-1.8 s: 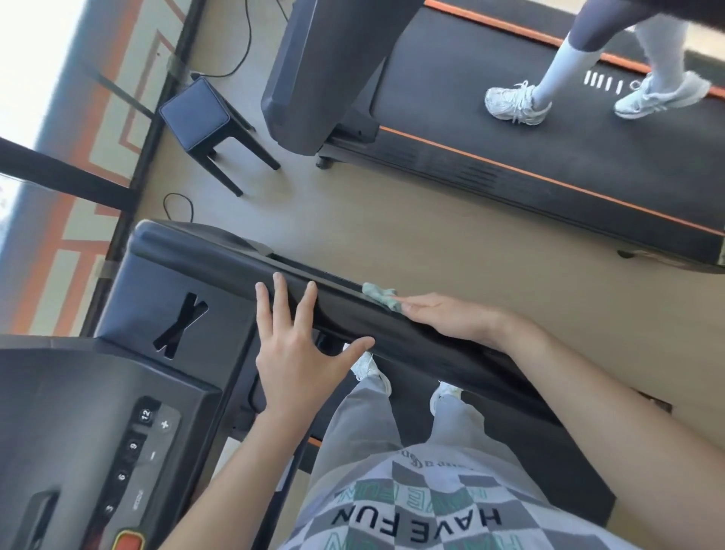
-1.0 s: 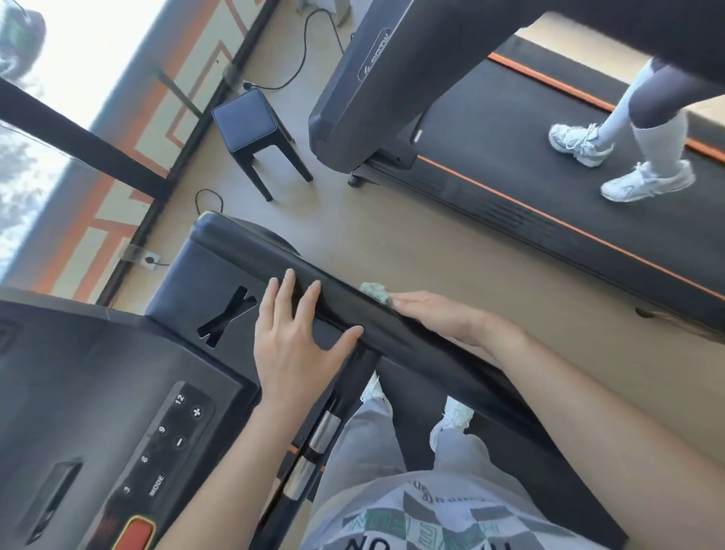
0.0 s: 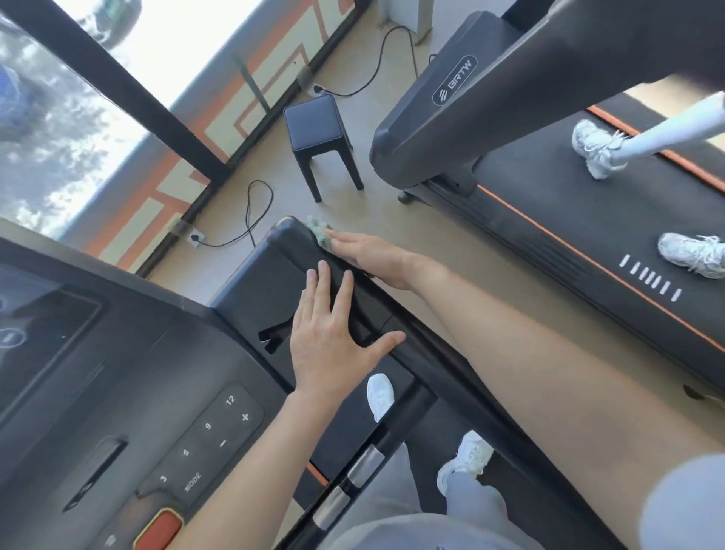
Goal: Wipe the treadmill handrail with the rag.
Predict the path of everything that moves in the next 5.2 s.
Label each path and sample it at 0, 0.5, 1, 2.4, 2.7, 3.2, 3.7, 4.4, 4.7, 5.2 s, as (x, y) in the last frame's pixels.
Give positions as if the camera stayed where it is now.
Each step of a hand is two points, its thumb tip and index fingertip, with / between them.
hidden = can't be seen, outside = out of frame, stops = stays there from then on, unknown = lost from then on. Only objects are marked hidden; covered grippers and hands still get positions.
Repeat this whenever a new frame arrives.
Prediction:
green striped rag: (321, 234) (350, 254) (385, 284) (595, 473) outside outside outside (692, 536) (699, 540) outside
left hand: (400, 324)/(341, 270) (403, 324)/(343, 270) (402, 326)/(345, 272) (573, 508)/(553, 447) (624, 538)/(601, 483) outside/(621, 492) outside/(631, 501) outside/(641, 510) outside/(640, 510) outside
right hand: (331, 251)/(318, 237) (366, 274)/(347, 262) (403, 307)/(386, 288) (607, 496)/(592, 446) outside/(692, 532) outside/(683, 531) outside outside/(679, 535) outside/(688, 546) outside

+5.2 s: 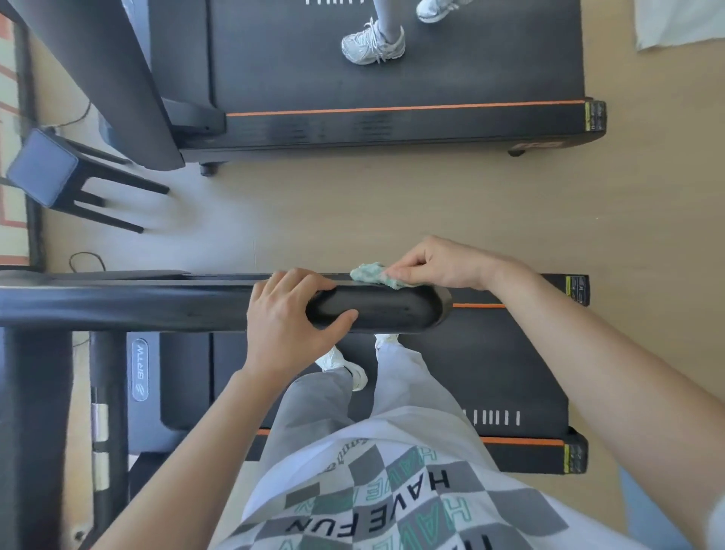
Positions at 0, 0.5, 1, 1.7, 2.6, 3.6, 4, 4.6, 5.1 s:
green striped rag: (376, 274) (453, 289) (435, 272) (344, 379) (401, 342) (392, 330) (367, 328) (330, 331) (330, 332)
left hand: (349, 309)/(330, 291) (353, 309)/(338, 293) (350, 308)/(336, 291) (337, 390)/(343, 371) (286, 362)/(290, 343) (267, 341)/(262, 305) (196, 331)/(188, 298) (190, 338)/(185, 300) (147, 330)/(140, 297)
right hand: (390, 275)/(400, 293) (447, 325)/(447, 296) (446, 290)/(431, 272) (346, 384)/(362, 344) (442, 332)/(409, 322) (439, 326)/(393, 304) (421, 328)/(377, 302) (381, 330)/(338, 307) (381, 339)/(339, 313)

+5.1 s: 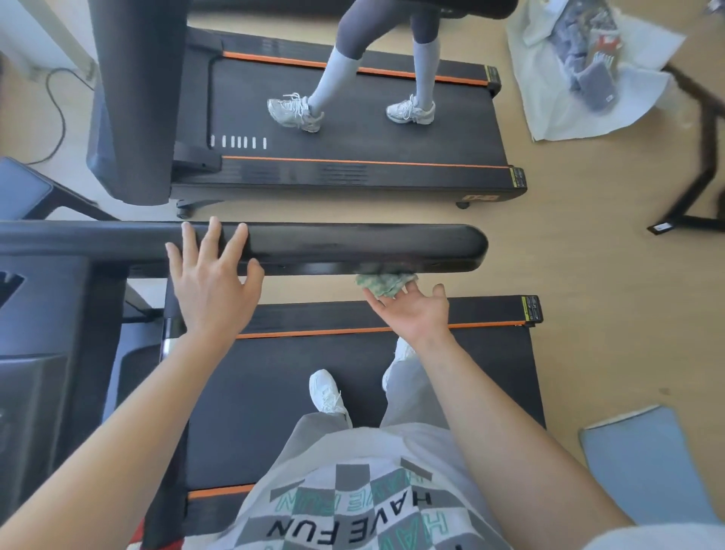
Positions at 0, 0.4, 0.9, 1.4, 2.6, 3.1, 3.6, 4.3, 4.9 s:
green striped rag: (385, 284) (319, 285) (328, 282) (292, 285) (215, 285) (200, 295) (245, 286) (240, 286) (275, 278)
left hand: (243, 256)/(236, 228) (238, 259)/(232, 226) (182, 288)/(167, 253) (194, 328)/(158, 287) stops
right hand: (434, 282)/(394, 265) (362, 270)/(326, 264) (368, 280)/(335, 264) (331, 284)/(298, 268) (236, 272)/(209, 279) (195, 274)/(175, 290) (277, 275)/(262, 273) (260, 286)/(257, 273) (296, 272)/(287, 270)

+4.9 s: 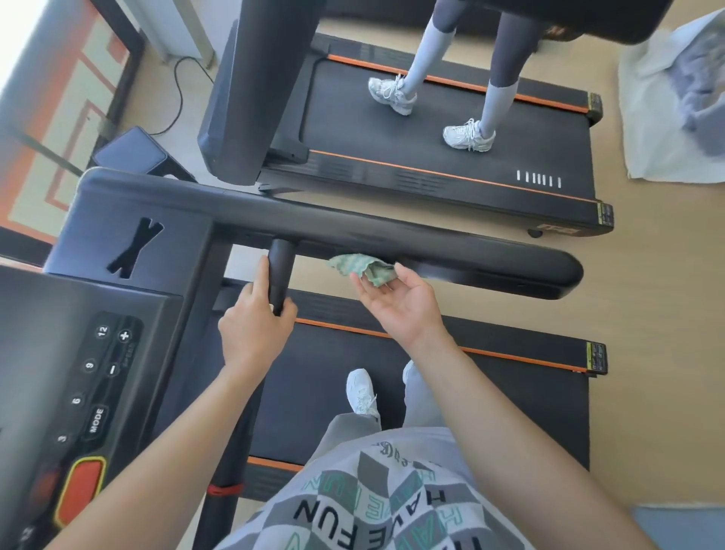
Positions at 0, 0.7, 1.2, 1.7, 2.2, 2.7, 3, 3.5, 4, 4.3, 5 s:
green striped rag: (364, 268) (503, 275) (403, 243) (404, 236) (465, 251) (371, 233) (341, 223) (261, 256) (267, 267) (259, 266) (245, 274)
left hand: (282, 301)/(261, 258) (283, 300)/(261, 258) (283, 301)/(261, 257) (283, 300)/(262, 259) (284, 299)/(261, 258) (282, 300)/(261, 259) (281, 296)/(259, 260) (266, 356)/(233, 345) (253, 408)/(227, 422) stops
right hand: (384, 266)/(375, 263) (497, 276)/(499, 268) (379, 292)/(385, 259) (393, 261)/(398, 242) (461, 276)/(461, 257) (381, 265)/(372, 246) (363, 242)/(356, 222) (274, 280)/(267, 284) (292, 268)/(270, 275) (284, 280)/(262, 283) (275, 283)/(256, 292)

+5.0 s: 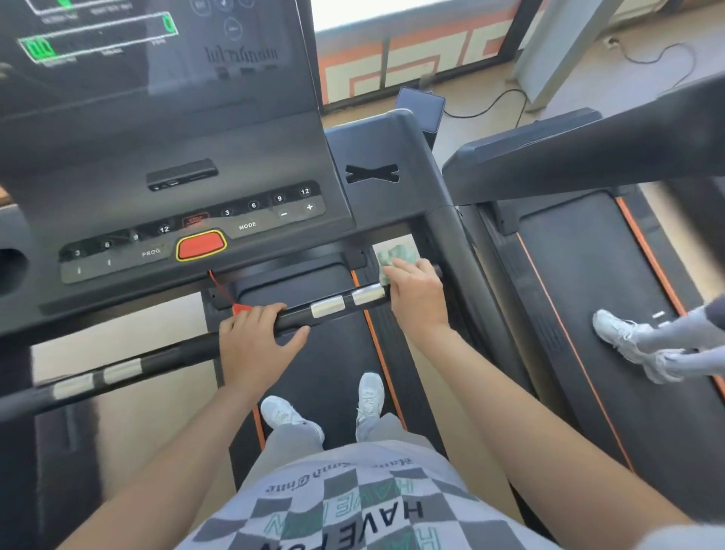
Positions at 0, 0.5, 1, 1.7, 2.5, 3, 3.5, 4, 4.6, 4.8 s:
green striped rag: (398, 260) (410, 306) (415, 278) (386, 302) (298, 307) (155, 348) (151, 353) (84, 343) outside outside
left hand: (302, 327)/(281, 313) (302, 327)/(282, 312) (302, 327)/(281, 312) (238, 350)/(216, 324) (194, 392)/(189, 352) (142, 422)/(120, 376) (121, 438)/(108, 396) (15, 524)/outside outside outside
right hand: (403, 286)/(389, 277) (407, 327)/(408, 308) (409, 297)/(407, 276) (384, 312)/(389, 291) (316, 316)/(309, 306) (163, 374)/(145, 364) (169, 370)/(162, 366) (99, 351)/(97, 343) outside outside

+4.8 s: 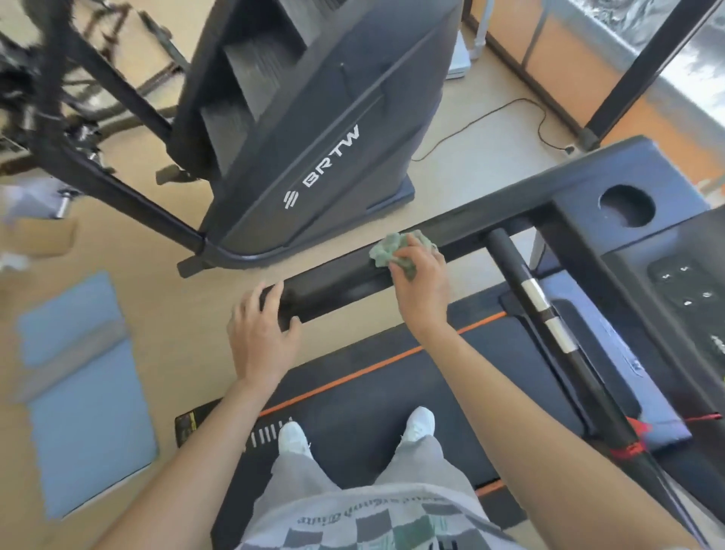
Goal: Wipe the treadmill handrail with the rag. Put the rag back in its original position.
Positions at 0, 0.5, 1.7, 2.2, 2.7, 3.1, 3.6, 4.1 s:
green striped rag: (400, 251) (248, 314) (196, 212) (209, 201) (253, 161) (302, 88) outside outside
left hand: (289, 322)/(278, 290) (214, 352)/(222, 317) (185, 194)/(190, 199) (210, 188)/(211, 189) (258, 139)/(254, 139) (297, 64)/(296, 65) outside outside
right hand: (394, 266)/(393, 259) (235, 339)/(233, 334) (206, 212)/(206, 227) (218, 204)/(221, 203) (281, 172)/(273, 165) (327, 88)/(323, 82) outside outside

